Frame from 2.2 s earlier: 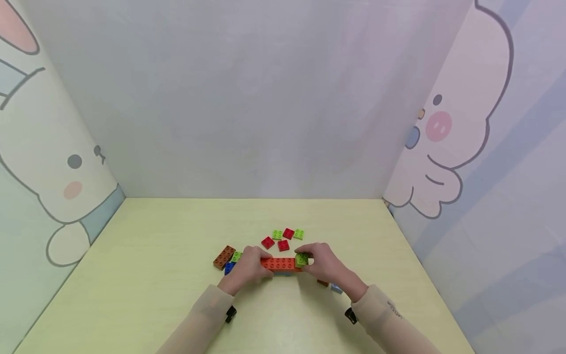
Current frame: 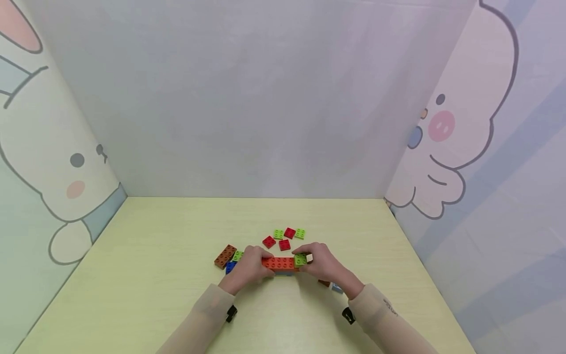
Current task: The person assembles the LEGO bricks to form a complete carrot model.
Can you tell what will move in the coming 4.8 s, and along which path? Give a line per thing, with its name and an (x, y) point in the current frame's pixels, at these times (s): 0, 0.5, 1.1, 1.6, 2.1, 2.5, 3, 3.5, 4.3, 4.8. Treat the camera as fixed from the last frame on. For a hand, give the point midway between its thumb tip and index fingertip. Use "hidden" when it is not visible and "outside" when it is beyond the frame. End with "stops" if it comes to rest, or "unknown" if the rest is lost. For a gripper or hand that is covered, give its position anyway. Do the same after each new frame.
left hand: (275, 270) (275, 270) (275, 271) (275, 271) (274, 270) (271, 268) (243, 256) (224, 256) (223, 260) (221, 263)

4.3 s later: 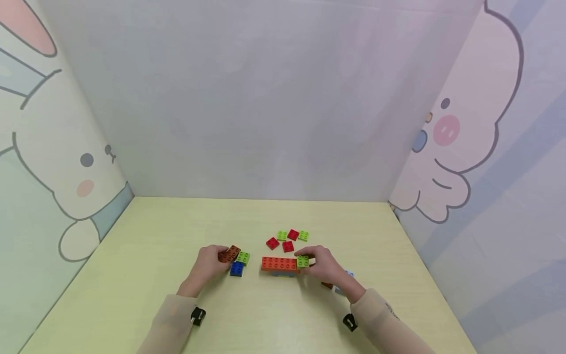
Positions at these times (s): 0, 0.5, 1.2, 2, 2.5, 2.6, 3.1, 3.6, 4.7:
brown square brick: (225, 257) (225, 258) (232, 252) (259, 259) (263, 258) (263, 259) (265, 261) stops
left hand: (226, 261) (225, 263) (237, 254) (262, 262) (267, 262) (267, 262) (269, 263) stops

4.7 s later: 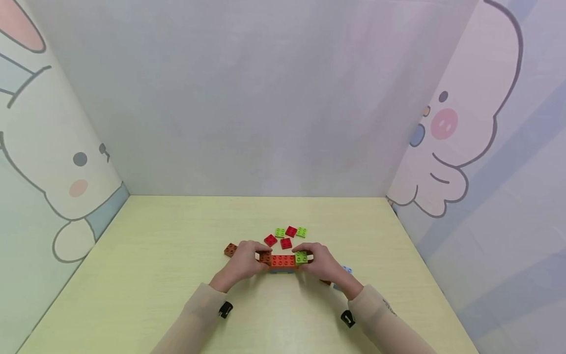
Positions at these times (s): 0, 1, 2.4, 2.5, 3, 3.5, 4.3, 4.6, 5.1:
left hand: (270, 263) (270, 263) (271, 264) (271, 263) (267, 262) (244, 251) (228, 253) stops

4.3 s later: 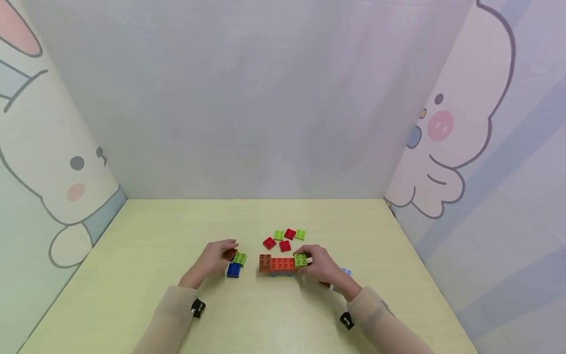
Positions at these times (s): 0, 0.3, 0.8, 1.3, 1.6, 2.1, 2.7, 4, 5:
brown square brick: (230, 254) (229, 255) (227, 254) (229, 244) (240, 243) (258, 249) (273, 254) (276, 260) (275, 260)
left hand: (227, 256) (227, 259) (229, 257) (232, 246) (243, 245) (263, 251) (280, 259) (280, 265) (281, 267)

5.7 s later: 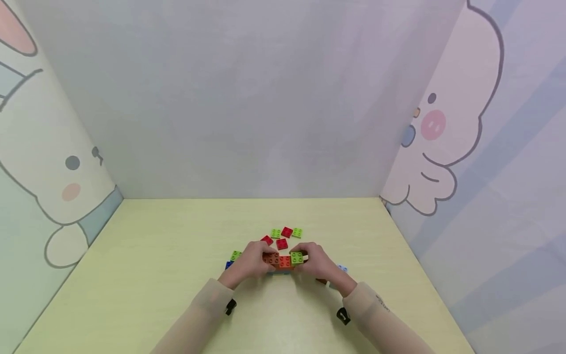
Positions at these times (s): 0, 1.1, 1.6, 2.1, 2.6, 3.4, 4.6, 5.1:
brown square brick: hidden hidden hidden (322, 262) (323, 261) (319, 251) (289, 245) (286, 250)
right hand: (291, 265) (291, 262) (304, 263) (313, 266) (318, 262) (313, 253) (281, 251) (278, 256)

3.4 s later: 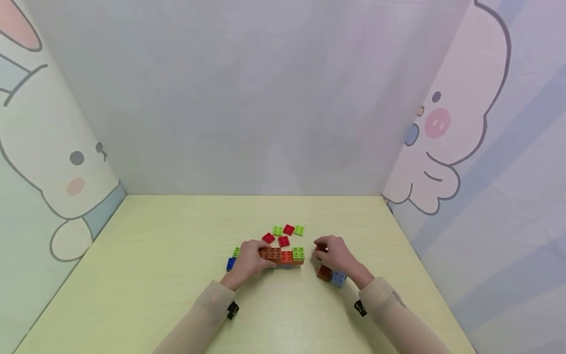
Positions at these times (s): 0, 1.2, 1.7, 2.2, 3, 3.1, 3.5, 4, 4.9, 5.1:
brown square brick: (321, 249) (291, 242) (287, 247) (286, 251) stops
right hand: (314, 251) (282, 248) (279, 253) (279, 256) (281, 258) (282, 258) (282, 259) (282, 259) (285, 260) (290, 261)

